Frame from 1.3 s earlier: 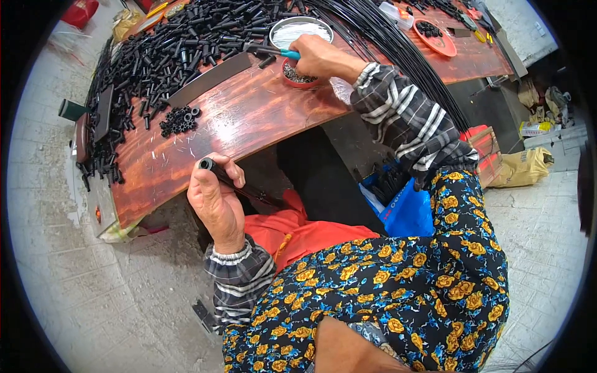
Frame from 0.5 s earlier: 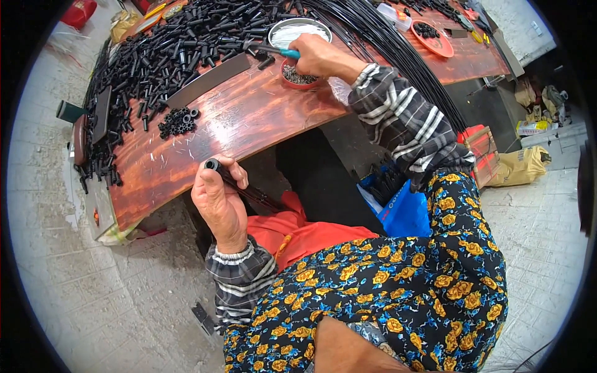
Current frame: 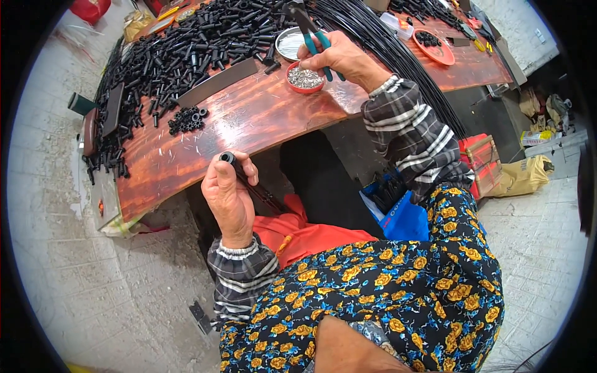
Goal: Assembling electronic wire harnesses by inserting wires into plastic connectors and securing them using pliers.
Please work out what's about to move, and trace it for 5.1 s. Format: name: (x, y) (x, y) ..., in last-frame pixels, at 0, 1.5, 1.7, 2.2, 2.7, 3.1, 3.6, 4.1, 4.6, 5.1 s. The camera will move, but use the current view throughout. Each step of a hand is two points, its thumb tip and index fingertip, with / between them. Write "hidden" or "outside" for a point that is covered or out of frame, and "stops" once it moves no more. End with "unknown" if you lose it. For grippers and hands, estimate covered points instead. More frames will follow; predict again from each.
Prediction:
teal-handled pliers: (312, 35) (249, 133) (248, 128) (248, 123) (235, 150) (267, 166) (253, 169) (255, 175) (256, 174) (245, 180)
black rib assembly with tubular connector: (250, 182) (242, 197) (241, 197) (242, 197) (240, 203) (219, 213) (225, 206) (227, 209) (221, 210) (215, 207)
tiny metal crimp sleeve: (298, 67) (233, 177) (232, 177) (233, 177) (224, 190) hidden hidden hidden hidden hidden
left hand: (215, 166)/(242, 159) (198, 184)/(231, 148) (198, 183)/(230, 148) (202, 182)/(232, 146) (202, 185)/(229, 150) (173, 194)/(220, 164) (180, 184)/(232, 160) (186, 187)/(238, 167) (177, 191)/(228, 169) (169, 188)/(226, 171)
right hand: (303, 66)/(301, 60) (241, 176)/(233, 167) (241, 176)/(233, 169) (239, 174)/(232, 165) (236, 191)/(235, 180) (282, 167)/(283, 153) (284, 155)/(250, 137) (274, 161)/(274, 146) (271, 174)/(278, 158) (262, 175)/(272, 160)

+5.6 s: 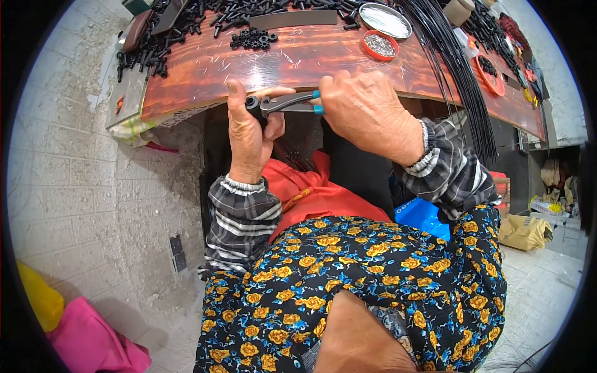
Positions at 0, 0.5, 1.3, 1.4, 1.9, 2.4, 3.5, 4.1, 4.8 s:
teal-handled pliers: (306, 101) (342, 58) (335, 63) stops
black rib assembly with tubular connector: (263, 121) (183, 97) (173, 185) (187, 201) (215, 205) hidden hidden hidden hidden
large pile of long black rods: (461, 73) (461, 73) (444, 41) (438, 38) (436, 27) (443, 19) (450, 37) (454, 42) (454, 52)
left hand: (227, 82)/(292, 94) (132, 104)/(189, 60) (155, 178)/(165, 174) (174, 183)/(183, 182) (219, 210)/(218, 214) (275, 255)/(273, 256) (221, 198)/(222, 198) (219, 195)/(222, 196) (211, 140)/(212, 132)
right hand: (321, 106)/(339, 96) (345, 69)/(351, 63) (443, 65)/(449, 66) (442, 63)/(450, 63) (455, 67)/(459, 68) (462, 62)/(469, 58) (444, 66)/(445, 67) (448, 64)/(451, 62) (465, 50)/(467, 51)

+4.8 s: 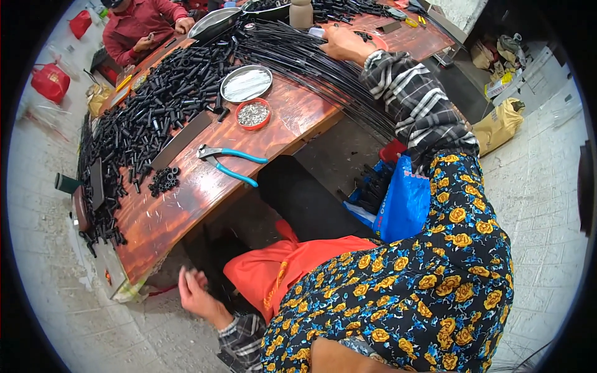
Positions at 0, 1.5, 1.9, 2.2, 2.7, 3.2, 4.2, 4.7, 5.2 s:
teal-handled pliers: (228, 159) hidden (214, 167) (214, 159) (225, 148) stops
small bundle of black rods: hidden (252, 5) (275, 20) (284, 48) (226, 34) (110, 175) (146, 218) (150, 229) (155, 226)
right hand: (323, 48)/(326, 45) outside outside outside (226, 19)/(237, 22) (169, 147)/(169, 130) (191, 237)/(200, 233) (183, 208)/(195, 208) (175, 225)/(186, 223)

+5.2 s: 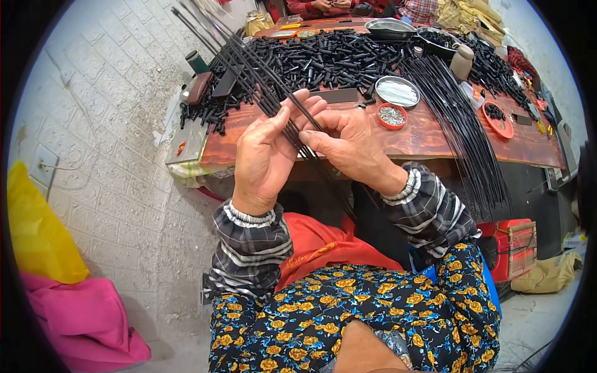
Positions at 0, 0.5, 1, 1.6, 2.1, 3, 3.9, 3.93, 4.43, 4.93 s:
large pile of long black rods: (459, 126) (459, 126) (459, 126) (459, 126) (459, 126) (459, 126) (459, 126) (459, 126) (459, 126) (467, 138)
small bundle of black rods: (289, 126) (290, 131) (290, 129) (299, 133) (273, 165) (257, 148) (327, 93) (326, 94) (255, 158) (254, 155)
single thin black rod: hidden hidden hidden hidden hidden hidden (365, 133) (365, 133) (508, 189) hidden
left hand: (281, 104)/(305, 94) (277, 106)/(306, 95) (279, 108)/(305, 97) (290, 112)/(312, 100) (256, 131)/(277, 103) (241, 119)/(253, 94) (344, 93)/(351, 81) (341, 94)/(347, 80) (234, 125)/(252, 99) (234, 117)/(249, 95)
right hand: (305, 136)/(311, 143) (310, 154)/(312, 154) (307, 149)/(311, 153) (314, 154)/(319, 155) (402, 123)/(402, 120) (482, 92)/(483, 95) (366, 126)/(363, 114) (369, 135)/(366, 122) (521, 216)/(527, 216) (517, 195)/(518, 186)

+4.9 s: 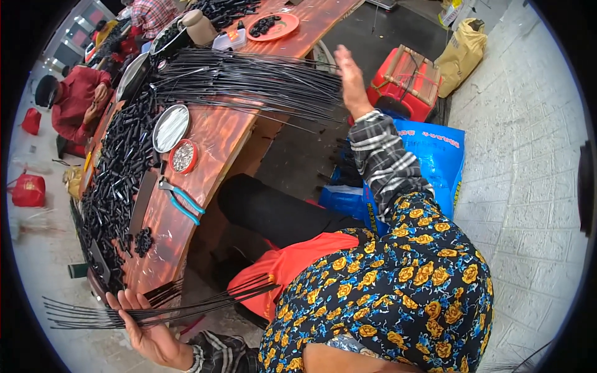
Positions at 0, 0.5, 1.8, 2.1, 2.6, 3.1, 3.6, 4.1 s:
large pile of long black rods: (254, 80) (221, 87) stops
small bundle of black rods: (154, 316) (152, 325) (104, 250) (124, 234) (161, 232) (156, 248) (138, 254) (146, 253)
left hand: (120, 317)/(108, 293) (124, 324)/(113, 300) (66, 236)/(68, 210) (107, 224)/(110, 201) (159, 271)/(158, 258) (109, 250)/(106, 230) (107, 242)/(108, 229) (110, 242)/(110, 227)
right hand: (348, 59)/(343, 49) (335, 69)/(347, 59) (135, 266)/(141, 261) (163, 247)/(164, 243) (217, 248)/(220, 242) (230, 242)/(227, 236) (213, 220)/(209, 213) (165, 249)/(165, 242)

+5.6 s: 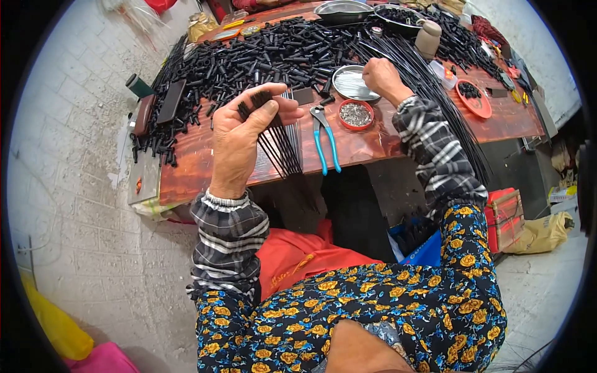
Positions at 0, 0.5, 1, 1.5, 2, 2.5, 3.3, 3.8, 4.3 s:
short silver wire: (362, 75) (288, 98) (275, 92) (270, 90) (270, 88) (272, 89) (261, 101) stops
left hand: (270, 100)/(280, 87) (267, 98)/(280, 91) (265, 97)/(277, 91) (267, 97)/(280, 91) (270, 98)/(282, 92) (280, 103)/(288, 95) (279, 106)/(282, 100) (279, 105)/(281, 103) (281, 107)/(278, 107)
right hand: (363, 72)/(362, 72) (321, 101)/(306, 91) (315, 95)/(287, 86) (311, 89)/(278, 81) (304, 79)/(275, 79) (295, 80)/(279, 79) (292, 89)/(256, 92) (299, 82)/(248, 92) (305, 85)/(253, 93)

